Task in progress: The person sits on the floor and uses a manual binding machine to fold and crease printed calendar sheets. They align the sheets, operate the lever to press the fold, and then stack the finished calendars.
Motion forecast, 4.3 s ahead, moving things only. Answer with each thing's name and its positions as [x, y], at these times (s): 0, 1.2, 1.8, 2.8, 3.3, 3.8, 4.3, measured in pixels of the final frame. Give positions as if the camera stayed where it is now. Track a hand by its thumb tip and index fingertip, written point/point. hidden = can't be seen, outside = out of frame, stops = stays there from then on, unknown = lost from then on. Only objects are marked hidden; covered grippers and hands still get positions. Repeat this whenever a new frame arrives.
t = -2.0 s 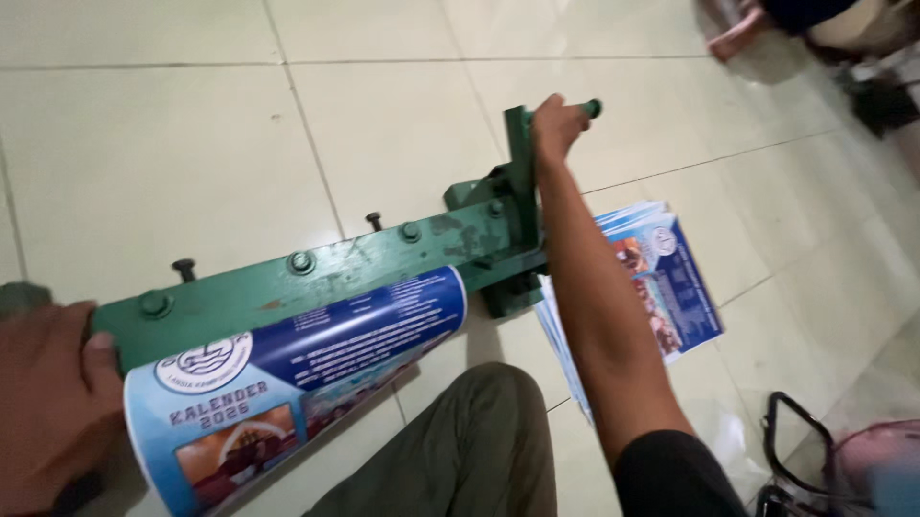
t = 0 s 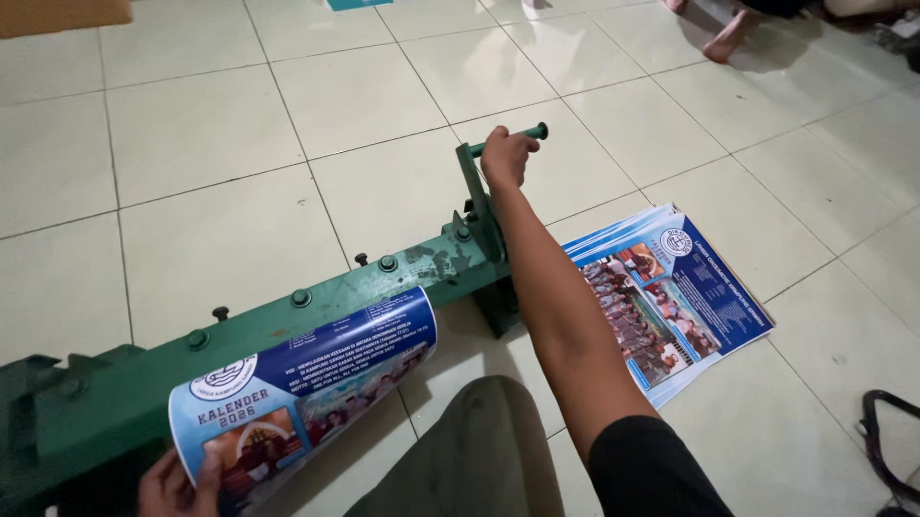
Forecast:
blue printed 2026 calendar: [305, 395] [294, 415] [319, 430] [329, 479] [343, 462] [355, 427] [354, 418]
green binding machine lever: [479, 155] [579, 368] [556, 372] [559, 389] stops
left hand: [217, 450]/[185, 443] [183, 470]/[164, 467] [213, 504]/[196, 494] outside outside [237, 469]/[239, 466] [246, 443]/[246, 445]
right hand: [509, 135]/[514, 146] [618, 328]/[614, 340] [550, 356]/[566, 354] [436, 370]/[443, 332] [460, 388]/[463, 360] [427, 352]/[431, 331] [420, 344]/[423, 343]

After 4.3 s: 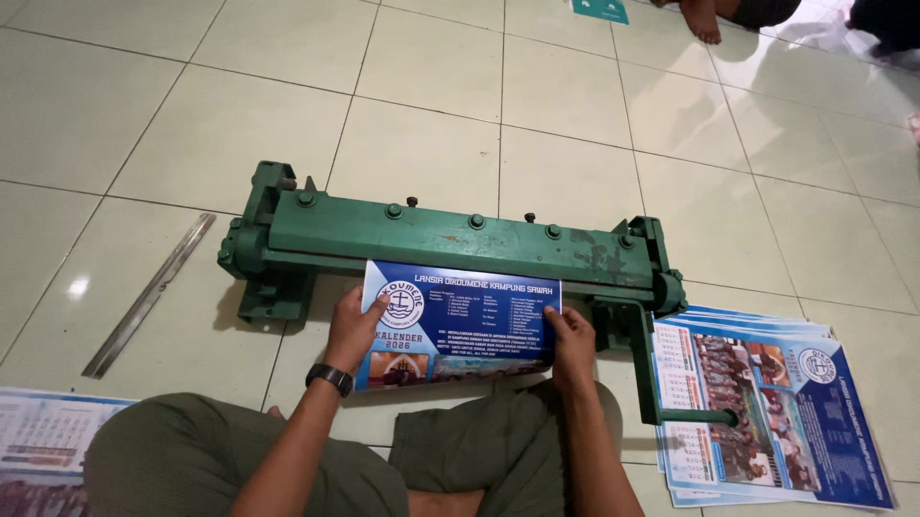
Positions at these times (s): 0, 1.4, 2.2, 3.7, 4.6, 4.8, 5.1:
blue printed 2026 calendar: [457, 336] [462, 329] [460, 329] [461, 325] [446, 317] stops
left hand: [395, 299]/[391, 301] [399, 295]/[394, 293] [400, 296]/[393, 292] [498, 315]/[482, 277] [505, 327]/[494, 278] stops
right hand: [544, 307]/[544, 309] [548, 297]/[546, 304] [546, 289]/[541, 294] [714, 391]/[753, 424] [699, 395]/[680, 395] [707, 399]/[688, 406] [733, 396]/[704, 413]

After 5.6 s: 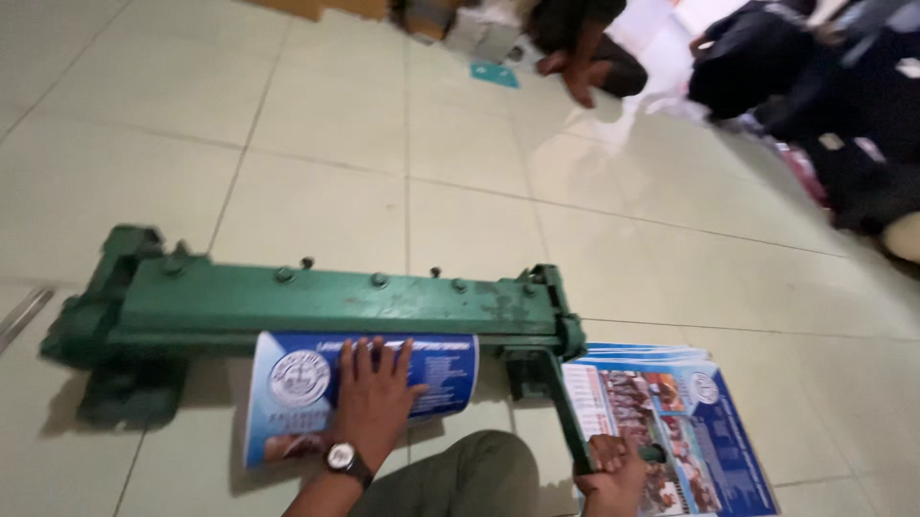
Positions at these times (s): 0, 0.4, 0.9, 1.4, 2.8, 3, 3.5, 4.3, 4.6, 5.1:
green binding machine lever: [585, 460] [590, 467] [597, 470] [606, 469] [614, 461] [619, 462] [622, 458] [620, 449] stops
left hand: [425, 388]/[409, 341] [421, 391]/[404, 343] [426, 390]/[407, 343] [424, 389]/[408, 342] [423, 387]/[404, 339] [426, 387]/[408, 339] [426, 387]/[407, 341] [421, 390]/[401, 342] [419, 388]/[403, 340] [290, 302]/[284, 265]
right hand: [628, 427]/[625, 453] [631, 431]/[631, 457] [638, 427]/[638, 458] [647, 424]/[645, 453] [655, 416]/[655, 453] [661, 411]/[658, 449] [668, 412]/[660, 446] [671, 416]/[655, 428] [678, 431]/[655, 424] [675, 431]/[654, 421]

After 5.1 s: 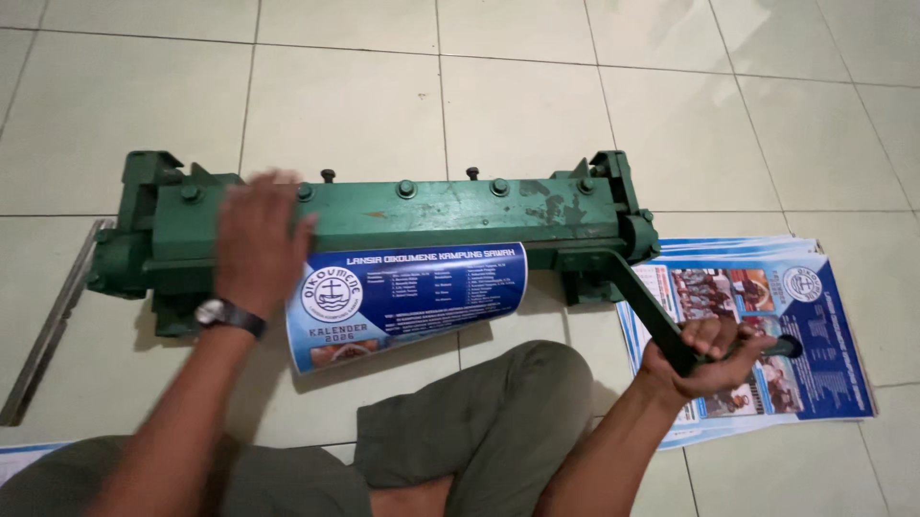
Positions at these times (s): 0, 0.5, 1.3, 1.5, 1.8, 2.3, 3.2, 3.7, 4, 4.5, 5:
blue printed 2026 calendar: [407, 306] [407, 306] [407, 306] [407, 306] [407, 306] [407, 306] [407, 306] [407, 306] [407, 306] [407, 306] [414, 332]
green binding machine lever: [687, 360] [698, 362] [705, 363] [706, 362] [705, 361] [700, 357] [698, 360] [692, 363] [672, 373] [647, 364] [624, 355]
left hand: [313, 218]/[298, 177] [285, 214]/[270, 188] [275, 214]/[262, 185] [273, 213]/[261, 186] [272, 211]/[261, 186] [275, 211]/[264, 183] [277, 212]/[265, 183] [277, 212]/[267, 184] [277, 213]/[265, 184] [296, 212]/[261, 182] [336, 286]/[321, 279]
right hand: [770, 343]/[743, 332] [780, 339]/[731, 359] [779, 337]/[735, 364] [782, 339]/[736, 361] [785, 337]/[735, 357] [780, 331]/[739, 346] [781, 335]/[736, 351] [774, 341]/[733, 356] [753, 355]/[715, 364] [705, 336]/[691, 344] [659, 328]/[655, 331]

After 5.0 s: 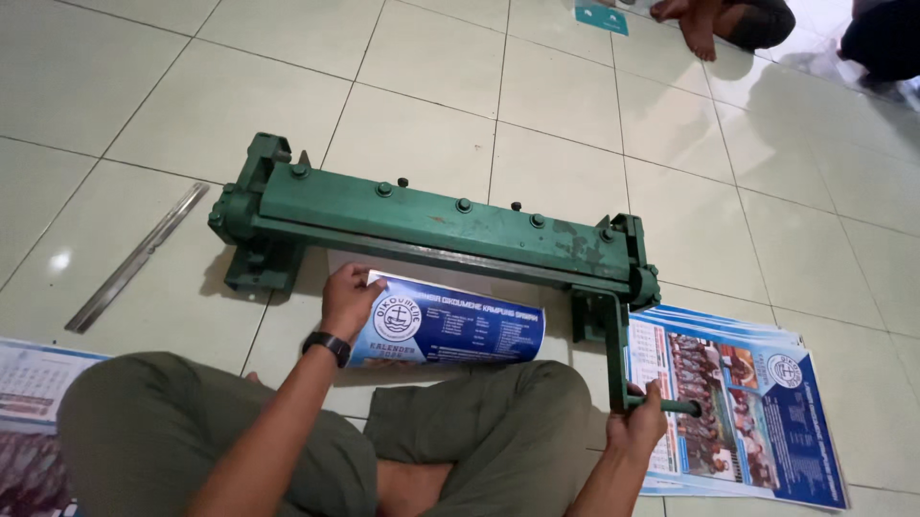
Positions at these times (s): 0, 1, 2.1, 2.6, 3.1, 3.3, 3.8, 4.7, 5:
blue printed 2026 calendar: [446, 330] [314, 380] [342, 397] [340, 399] [336, 408] [352, 409] [397, 389] [435, 416] [445, 426]
left hand: [385, 280]/[373, 273] [349, 444]/[344, 463] [306, 483]/[303, 496] [274, 478]/[267, 502] [330, 515]/outside outside [428, 485]/[425, 487] [363, 484]/[387, 475] [389, 504]/[384, 493]
right hand: [653, 381]/[649, 386] [379, 438]/[393, 449] [404, 467]/[432, 481] [461, 474]/[484, 474] [469, 498]/[496, 512] [469, 513]/[497, 509] [474, 501]/[497, 492] outside outside

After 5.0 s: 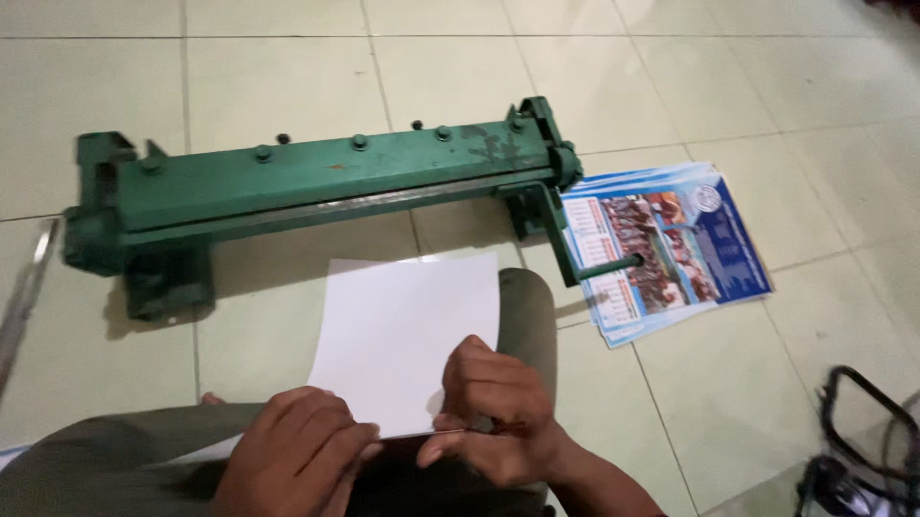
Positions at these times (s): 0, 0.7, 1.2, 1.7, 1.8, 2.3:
blue printed 2026 calendar: [402, 352] [407, 350] [406, 339] [393, 349] [399, 332] [499, 301]
left hand: [379, 441]/[371, 434] [373, 457]/[380, 430] [401, 419]/[400, 405] [256, 352]/[250, 336] [274, 354]/[269, 336] [361, 324]/[357, 315]
right hand: [410, 444]/[472, 429] [409, 451]/[439, 431] [444, 405]/[454, 424] [732, 381]/[741, 348] outside/[905, 322] [678, 345]/[679, 320]

